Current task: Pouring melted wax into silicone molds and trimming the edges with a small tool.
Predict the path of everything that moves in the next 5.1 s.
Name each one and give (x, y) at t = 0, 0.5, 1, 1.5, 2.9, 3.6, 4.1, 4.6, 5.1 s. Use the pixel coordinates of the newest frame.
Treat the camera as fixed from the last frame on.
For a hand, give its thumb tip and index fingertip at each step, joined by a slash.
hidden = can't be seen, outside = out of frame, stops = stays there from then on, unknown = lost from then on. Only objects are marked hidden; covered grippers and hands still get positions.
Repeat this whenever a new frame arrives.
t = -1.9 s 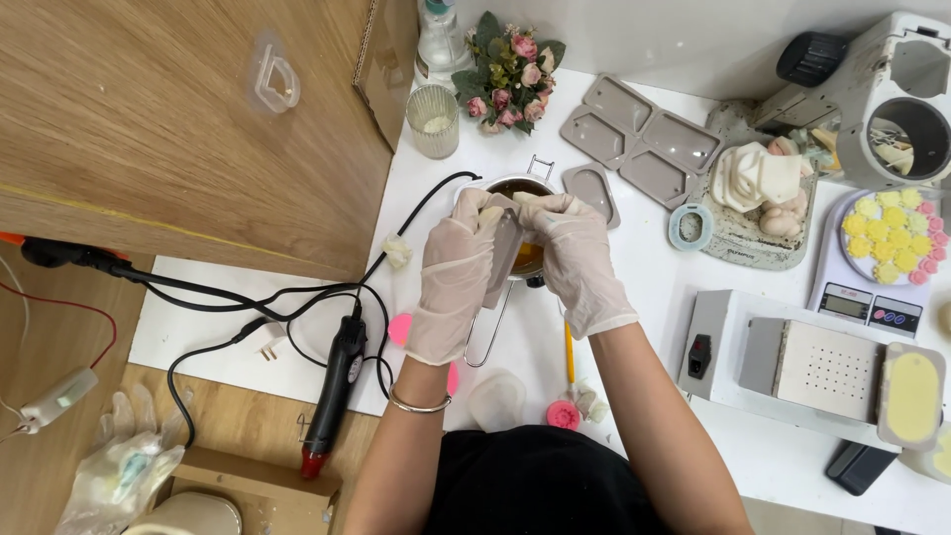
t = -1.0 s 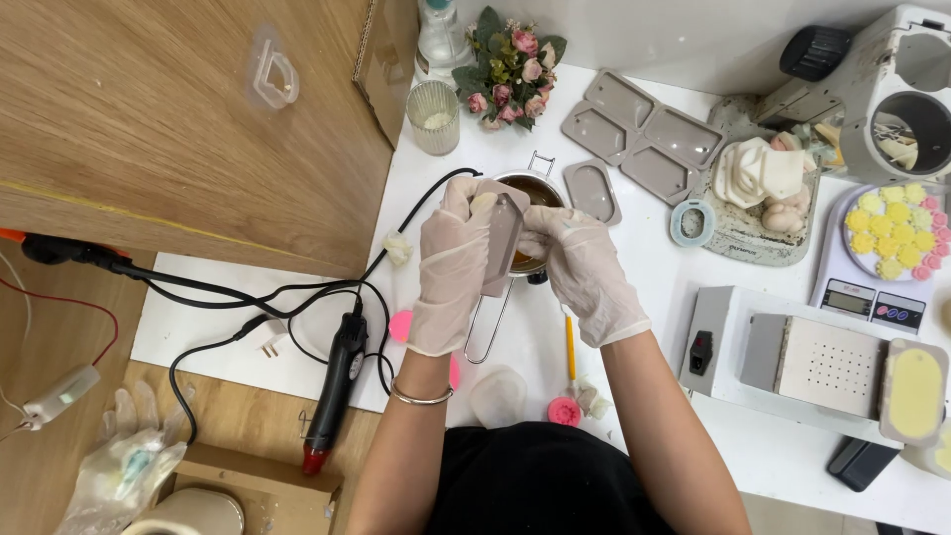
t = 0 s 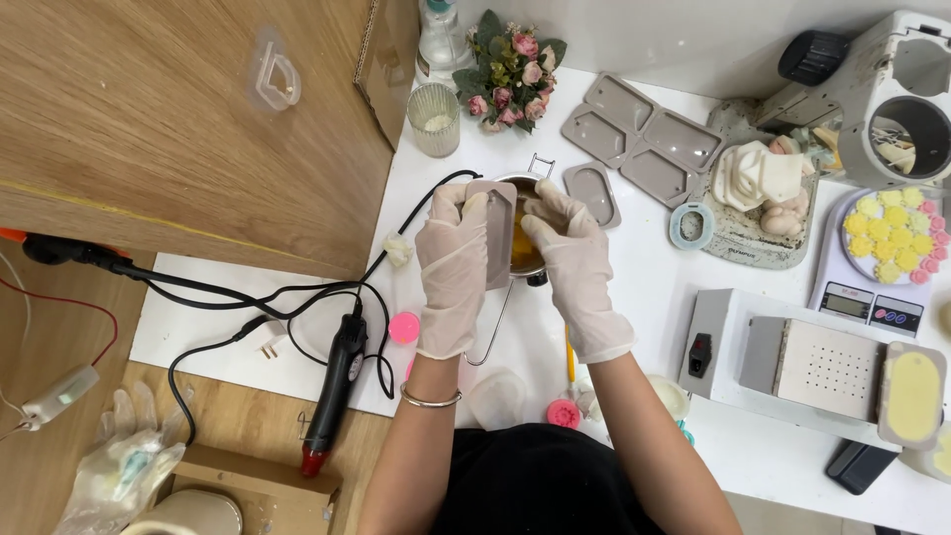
empty taupe hexagonal silicone mold: (496, 233) (504, 257) (501, 261) (498, 263) (490, 272) (460, 316) (494, 324) (486, 292) (498, 300)
left hand: (480, 194)/(483, 198) (488, 198)/(485, 209) (493, 207)/(488, 213) (486, 199)/(477, 207) (495, 215)/(488, 214) (441, 265)/(443, 265) (477, 273)/(469, 283) (471, 241)/(459, 243) (493, 249)/(485, 256)
right hand: (526, 224)/(529, 198) (514, 230)/(505, 207) (520, 237)/(517, 223) (508, 233)/(505, 209) (509, 232)/(509, 243) (535, 247)/(549, 250) (504, 277)/(501, 276) (522, 251)/(536, 251) (507, 251)/(508, 239)

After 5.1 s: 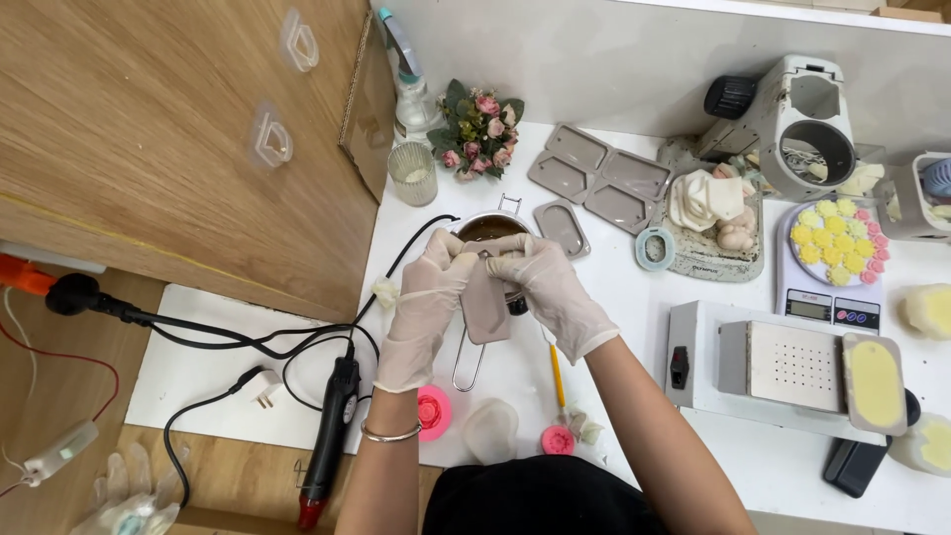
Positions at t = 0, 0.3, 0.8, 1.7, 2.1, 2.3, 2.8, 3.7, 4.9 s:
empty taupe hexagonal silicone mold: (483, 300) (485, 300) (472, 289) (567, 337) (785, 368) (792, 363) (791, 372) stops
oval silicone mold filled with yellow wax: (875, 383) (875, 383) (875, 383) (875, 383) (875, 383) (875, 383) (872, 381) (894, 382) (483, 366)
left hand: (475, 254)/(468, 262) (475, 260)/(469, 263) (453, 254)/(447, 263) (544, 307)/(540, 302) (706, 421)/(680, 386) (723, 427)/(695, 394) (873, 464)/(856, 438) (872, 461)/(842, 457) (463, 346)/(490, 322)
right hand: (489, 261)/(488, 251) (480, 259)/(485, 251) (504, 253)/(513, 248) (610, 373)/(606, 336) (814, 409)/(817, 388) (819, 404)/(834, 375) outside/(932, 403) outside (552, 372)/(570, 365)

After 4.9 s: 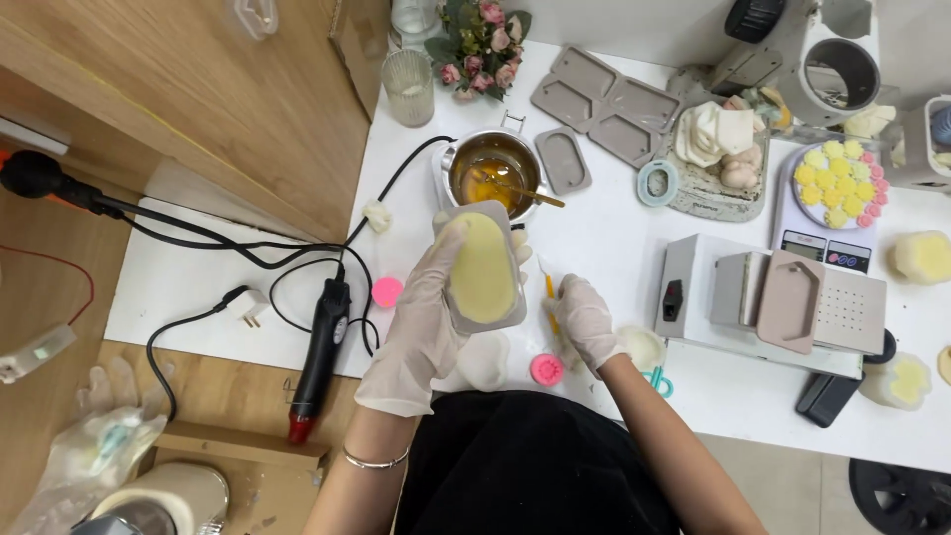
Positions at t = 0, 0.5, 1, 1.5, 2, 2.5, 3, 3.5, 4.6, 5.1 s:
oval silicone mold filled with yellow wax: (481, 267) (482, 223) (479, 205) (481, 202) (474, 193) (468, 188) (469, 189) (474, 186) (470, 195) (474, 197)
yellow-handled palette knife: (550, 290) (573, 260) (557, 264) (555, 243) (547, 244) (547, 240) (550, 233) (551, 231) (539, 216) (536, 211)
left hand: (463, 233)/(492, 216) (422, 166)/(485, 165) (423, 151)/(470, 139) (429, 154)/(474, 142) (419, 148)/(476, 148) (408, 150)/(468, 144) (409, 149)/(469, 144) (414, 146)/(472, 141) (416, 148)/(478, 154) (428, 148)/(481, 157)
right hand: (547, 298)/(565, 293) (587, 275)/(584, 238) (578, 280)/(560, 241) (574, 261)/(554, 218) (564, 260)/(548, 215) (575, 260)/(558, 215) (569, 254)/(555, 206) (570, 248)/(557, 201) (556, 234)/(540, 191) (555, 226)/(540, 185)

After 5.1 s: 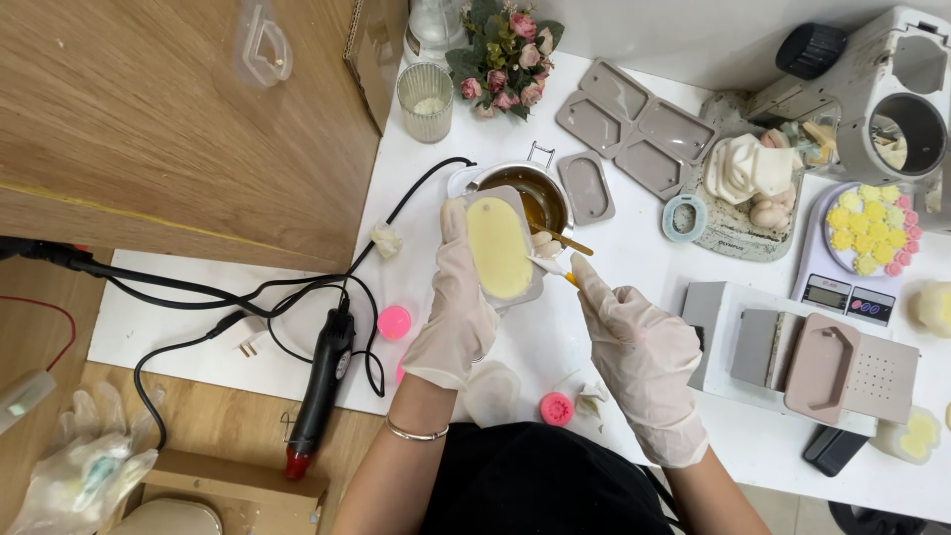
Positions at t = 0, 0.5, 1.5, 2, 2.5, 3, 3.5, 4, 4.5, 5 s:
oval silicone mold filled with yellow wax: (498, 248) (491, 241) (494, 248) (495, 245) (492, 218) (476, 194) (478, 193) (489, 203) (479, 212) (497, 230)
yellow-handled palette knife: (569, 276) (564, 273) (552, 258) (556, 277) (545, 255) (535, 243) (533, 247) (548, 227) (553, 228) (568, 245)
left hand: (454, 202)/(509, 208) (454, 202)/(497, 207) (450, 201)/(491, 213) (460, 198)/(501, 213) (443, 180)/(499, 187) (425, 169)/(481, 167) (427, 169)/(479, 166) (438, 176)/(486, 170) (429, 176)/(470, 173) (476, 196)/(501, 172)
right hand: (591, 298)/(578, 254) (582, 292)/(571, 252) (567, 277)/(558, 241) (567, 291)/(559, 251) (561, 278)/(550, 241) (551, 264)/(541, 228) (555, 265)/(546, 229) (556, 247)/(551, 218) (562, 247)/(560, 222) (568, 280)/(566, 245)

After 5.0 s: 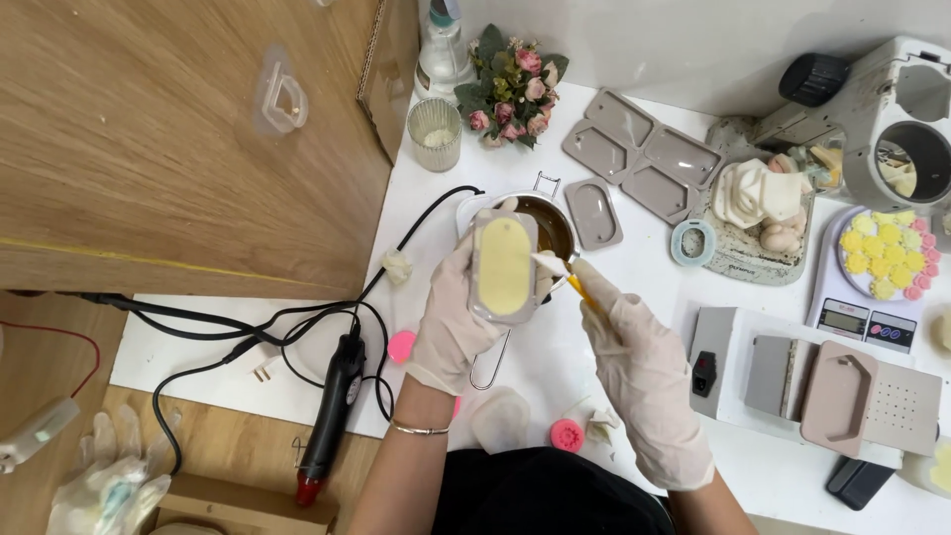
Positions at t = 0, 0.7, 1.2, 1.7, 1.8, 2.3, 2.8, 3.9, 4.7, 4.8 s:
oval silicone mold filled with yellow wax: (504, 266) (549, 270) (557, 277) (555, 275) (557, 278) (551, 283) (555, 291) (539, 299) (526, 298) (527, 300)
yellow-handled palette knife: (574, 281) (557, 307) (567, 280) (562, 285) (566, 280) (558, 276) (572, 260) (556, 273) (535, 258) (537, 259)
left hand: (483, 234)/(507, 208) (521, 228)/(556, 206) (528, 230)/(568, 211) (533, 235)/(567, 210) (532, 236)/(568, 212) (528, 242)/(562, 222) (584, 308)/(565, 230) (534, 239)/(558, 251) (513, 244)/(536, 223) (513, 246)/(535, 227)
right hand: (574, 316)/(572, 281) (600, 355)/(569, 289) (609, 324)/(582, 268) (604, 319)/(579, 264) (606, 319)/(581, 263) (594, 319)/(572, 256) (598, 303)/(588, 242) (580, 312)/(567, 260) (556, 303)/(546, 258) (559, 301)/(548, 254)

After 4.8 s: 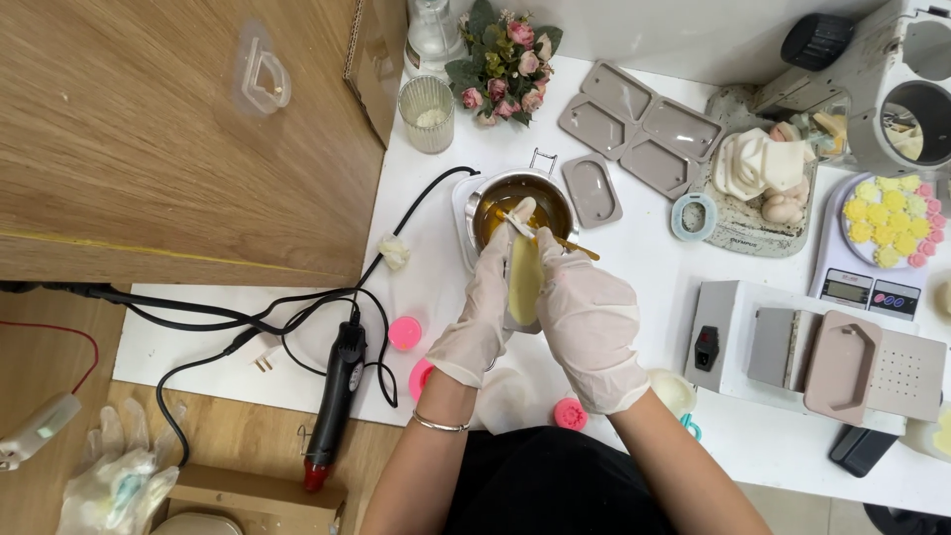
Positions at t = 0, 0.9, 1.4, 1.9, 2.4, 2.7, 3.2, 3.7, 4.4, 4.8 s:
oval silicone mold filled with yellow wax: (523, 279) (512, 276) (534, 274) (538, 275) (527, 269) (532, 270) (536, 262) (541, 261) stops
yellow-handled palette knife: (530, 236) (606, 221) (557, 246) (541, 279) (600, 255) (596, 268) (565, 298) (552, 315) (556, 309) (542, 308)
left hand: (507, 225)/(530, 205) (468, 217)/(532, 197) (550, 250)/(555, 209) (504, 213)/(553, 187) (566, 260)/(548, 187) (495, 213)/(554, 192) (504, 208)/(557, 185) (507, 206)/(562, 182) (500, 200)/(555, 176) (500, 201)/(560, 179)
right hand: (554, 279)/(542, 231) (614, 242)/(611, 247) (579, 267)/(573, 247) (578, 289)/(556, 271) (611, 283)/(604, 253) (621, 284)/(607, 261) (594, 316)/(584, 291) (583, 328)/(577, 303) (581, 325)/(575, 304) (573, 314)/(569, 292)

